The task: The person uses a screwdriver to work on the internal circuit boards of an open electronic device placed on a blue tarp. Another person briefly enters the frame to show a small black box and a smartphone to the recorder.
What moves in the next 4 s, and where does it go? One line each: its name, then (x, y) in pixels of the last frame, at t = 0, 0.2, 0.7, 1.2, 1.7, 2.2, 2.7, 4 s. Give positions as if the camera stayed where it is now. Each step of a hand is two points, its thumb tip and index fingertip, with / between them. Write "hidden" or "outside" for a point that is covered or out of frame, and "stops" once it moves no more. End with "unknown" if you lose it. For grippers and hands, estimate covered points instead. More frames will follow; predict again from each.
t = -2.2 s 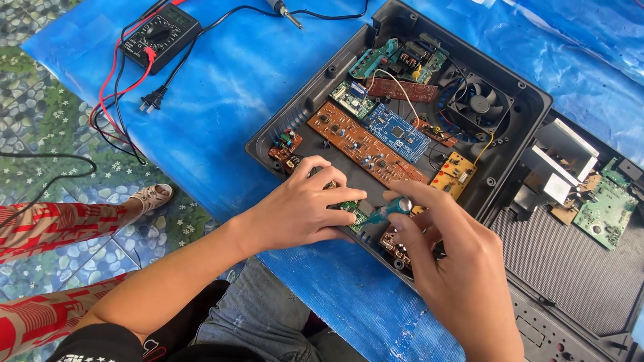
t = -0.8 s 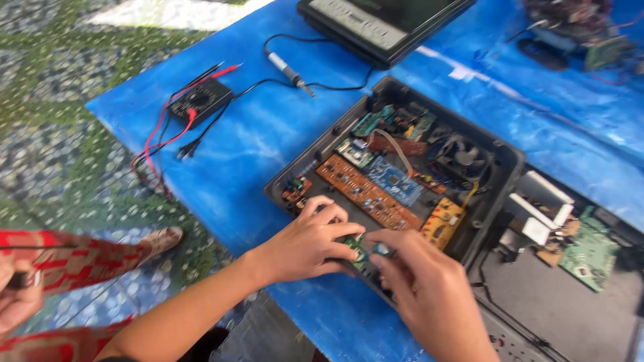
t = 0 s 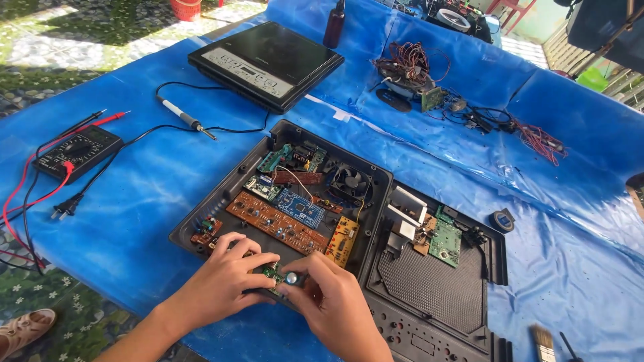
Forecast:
left hand: (269, 301)/(271, 292) (271, 301)/(271, 292) (271, 298)/(268, 292) (270, 298)/(269, 291) (270, 298)/(270, 289) (272, 298)/(270, 289) (269, 307)/(267, 289) (275, 278)/(274, 275)
right hand: (279, 288)/(282, 273) (281, 288)/(282, 274) (285, 287)/(286, 276) (292, 288)/(291, 274) (292, 281)/(294, 270) (286, 284)/(289, 271) (282, 285)/(293, 277) (294, 269)/(289, 252)

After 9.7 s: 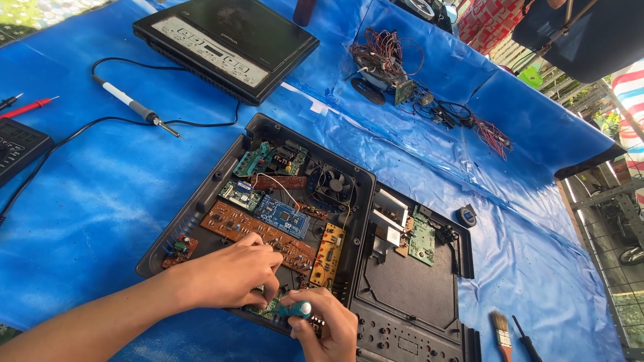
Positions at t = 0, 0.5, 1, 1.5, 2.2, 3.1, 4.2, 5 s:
teal screwdriver with silver cap: (291, 310) (291, 308) (291, 309) (291, 309) (291, 309) (291, 308) (296, 296) (298, 303)
right hand: (294, 309)/(288, 292) (294, 309)/(289, 292) (294, 309)/(289, 292) (294, 309)/(288, 292) (297, 309)/(290, 290) (296, 308)/(291, 292) (306, 303)/(312, 287) (293, 316)/(311, 304)

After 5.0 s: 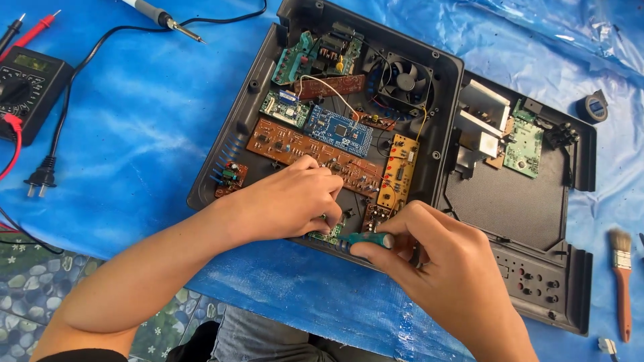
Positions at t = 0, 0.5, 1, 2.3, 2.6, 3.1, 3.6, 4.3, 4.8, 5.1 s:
teal screwdriver with silver cap: (366, 239) (366, 226) (358, 229) (366, 241) stops
right hand: (361, 254)/(383, 241) (377, 236)/(373, 212) (375, 241)/(358, 200) (381, 253)/(367, 228) (390, 259)/(372, 224) (389, 257)/(385, 243) (396, 252)/(380, 241) (395, 260)/(381, 241) stops

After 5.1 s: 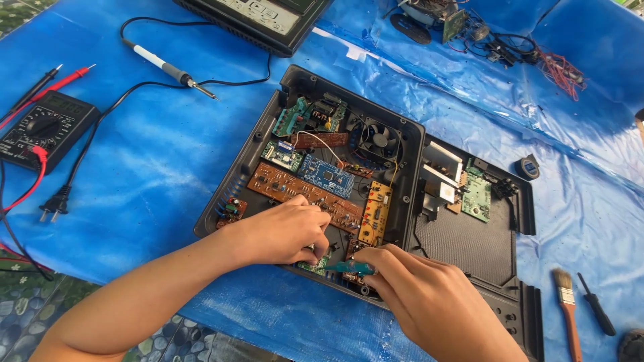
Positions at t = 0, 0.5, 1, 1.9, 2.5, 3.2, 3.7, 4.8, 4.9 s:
teal screwdriver with silver cap: (350, 267) (353, 267) (347, 264) (347, 263) (345, 242) (353, 240) (355, 284) (338, 271) (345, 255)
right hand: (371, 281)/(361, 262) (360, 281)/(372, 266) (345, 276)/(366, 267) (349, 278)/(374, 271) (349, 246)/(350, 228) (357, 235)/(361, 230) (363, 303)/(361, 285) (338, 280)/(342, 261) (345, 268)/(348, 243)

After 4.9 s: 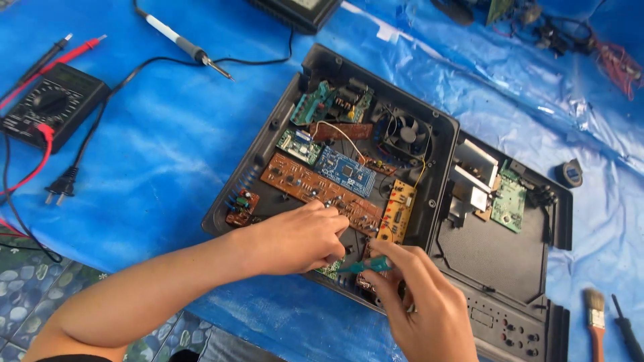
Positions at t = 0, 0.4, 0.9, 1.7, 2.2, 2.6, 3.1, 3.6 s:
teal screwdriver with silver cap: (364, 265) (353, 286) (354, 281) (356, 279) (360, 274) (360, 287) (365, 280) (359, 287)
right hand: (363, 281)/(368, 252) (361, 280)/(392, 297) (367, 288)/(361, 260) (362, 288)/(372, 274) (384, 289)/(369, 266) (358, 302)/(374, 287) (370, 307)/(381, 278) (364, 327)/(383, 299)

